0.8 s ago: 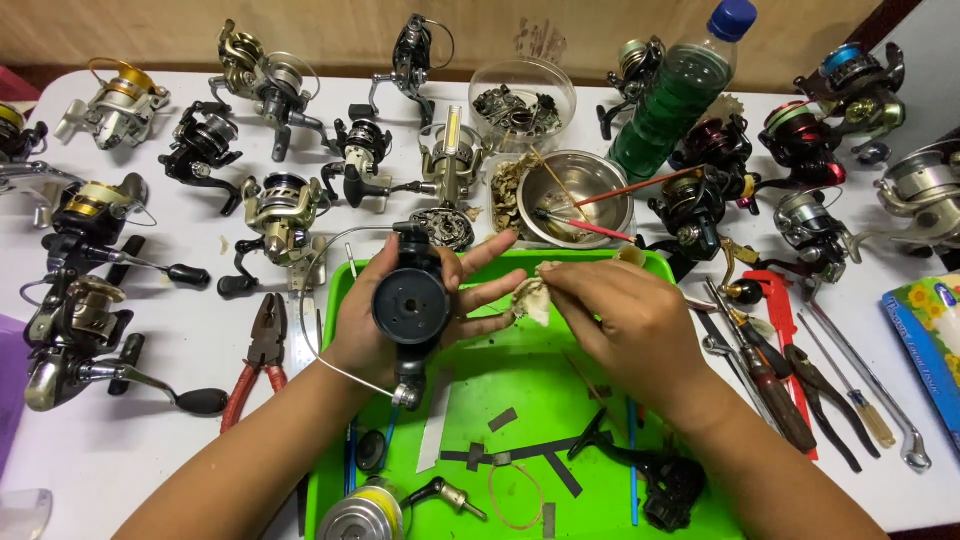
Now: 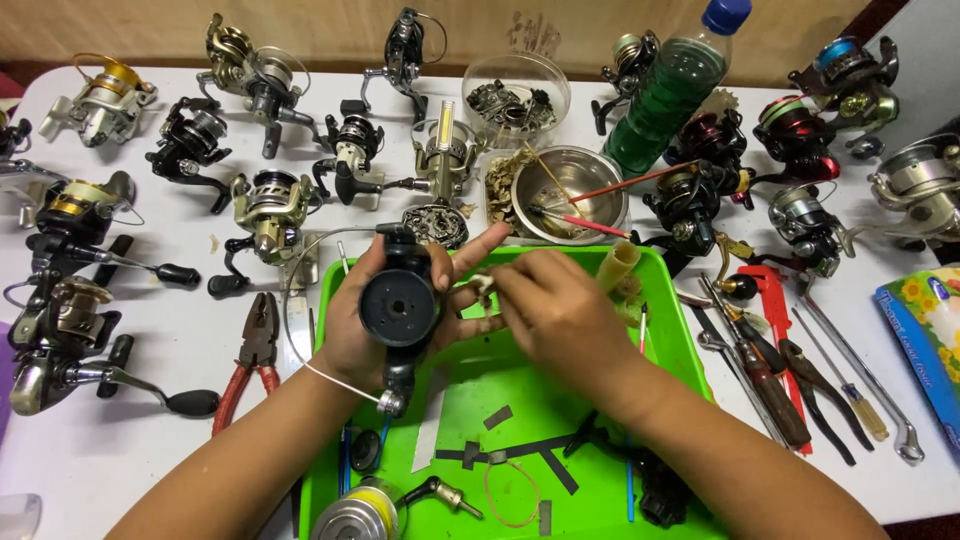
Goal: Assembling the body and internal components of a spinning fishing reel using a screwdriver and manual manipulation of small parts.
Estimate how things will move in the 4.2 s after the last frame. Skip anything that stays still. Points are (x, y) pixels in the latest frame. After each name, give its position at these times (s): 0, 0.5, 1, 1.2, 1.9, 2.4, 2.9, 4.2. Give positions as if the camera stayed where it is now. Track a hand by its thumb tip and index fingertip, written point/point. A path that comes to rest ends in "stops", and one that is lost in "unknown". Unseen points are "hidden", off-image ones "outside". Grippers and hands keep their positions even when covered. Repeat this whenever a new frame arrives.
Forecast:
black reel rotor with wire bail: (399, 310) (402, 316) (427, 346) (431, 349) (426, 360) (444, 366) (493, 417) (481, 369)
crumpled stained white tissue: (485, 289) (458, 324) (497, 261) (505, 279) (532, 340) (550, 383) (580, 370) (522, 386)
left hand: (380, 236)/(428, 290) (383, 246)/(435, 290) (415, 266)/(464, 321) (408, 262)/(469, 326) (410, 284)/(468, 336) (434, 313)/(483, 353) (502, 433)/(515, 392) (508, 384)/(498, 345)
right hand: (498, 289)/(490, 279) (473, 337)/(467, 328) (509, 268)/(501, 244) (468, 302)/(463, 292) (504, 291)/(496, 280) (492, 318)/(481, 322) (593, 370)/(572, 364) (540, 380)/(532, 359)

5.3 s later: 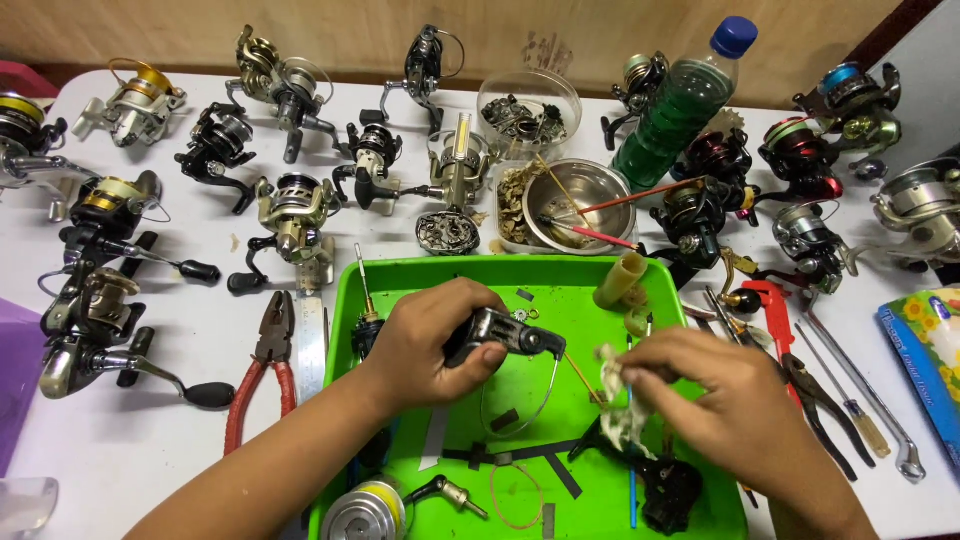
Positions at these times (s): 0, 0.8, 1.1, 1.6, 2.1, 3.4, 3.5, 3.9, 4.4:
black reel rotor with wire bail: (487, 336) (443, 295) (449, 295) (466, 289) (493, 273) (497, 280) stops
crumpled stained white tissue: (619, 402) hidden hidden (578, 420) (578, 420) (578, 420) (578, 420) (578, 420) (566, 307)
left hand: (499, 349)/(499, 318) (400, 237)/(464, 258) (419, 238)/(475, 261) (435, 240)/(496, 251) (464, 263)/(489, 248) (461, 263)/(471, 209) (475, 286)/(505, 246) (495, 306)/(508, 261) (493, 301)/(508, 257)
right hand: (631, 379)/(618, 371) (497, 376)/(494, 353) (499, 377)/(500, 356) (523, 356)/(521, 332) (572, 294)/(567, 262) (572, 298)/(565, 271) (575, 283)/(564, 259) (631, 395)/(623, 374) (584, 326)/(581, 312)

